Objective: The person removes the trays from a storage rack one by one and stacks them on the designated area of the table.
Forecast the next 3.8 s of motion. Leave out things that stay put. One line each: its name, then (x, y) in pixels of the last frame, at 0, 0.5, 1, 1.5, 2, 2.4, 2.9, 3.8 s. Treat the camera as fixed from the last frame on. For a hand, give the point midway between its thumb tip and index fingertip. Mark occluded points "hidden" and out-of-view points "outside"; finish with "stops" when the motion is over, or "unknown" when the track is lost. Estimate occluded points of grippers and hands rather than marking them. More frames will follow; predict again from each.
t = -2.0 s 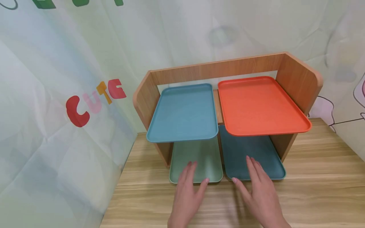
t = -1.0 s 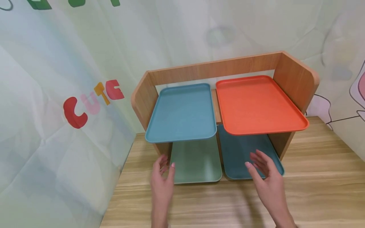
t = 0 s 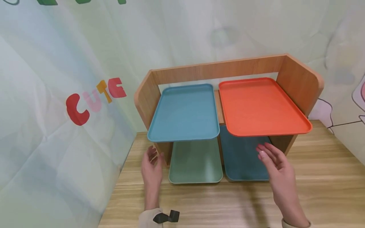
left hand: (151, 149) (151, 144) (152, 142) (151, 142) (151, 143) (147, 139) stops
right hand: (254, 147) (257, 140) (261, 135) (262, 132) (265, 130) (264, 129) (266, 129) (269, 131)

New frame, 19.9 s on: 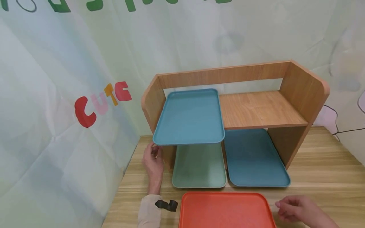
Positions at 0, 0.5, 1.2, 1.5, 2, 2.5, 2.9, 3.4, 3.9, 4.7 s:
right hand: (267, 203) (266, 193) (261, 180) (258, 175) (253, 169) (248, 164) (241, 158) (233, 150) (227, 145) (217, 139)

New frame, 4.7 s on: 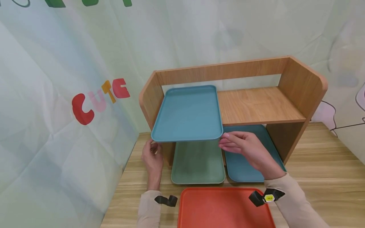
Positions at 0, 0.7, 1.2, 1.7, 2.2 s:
light blue tray: (189, 112) (189, 112) (188, 111) (192, 115) (198, 118)
right hand: (216, 136) (211, 133) (209, 132) (219, 131) (229, 134)

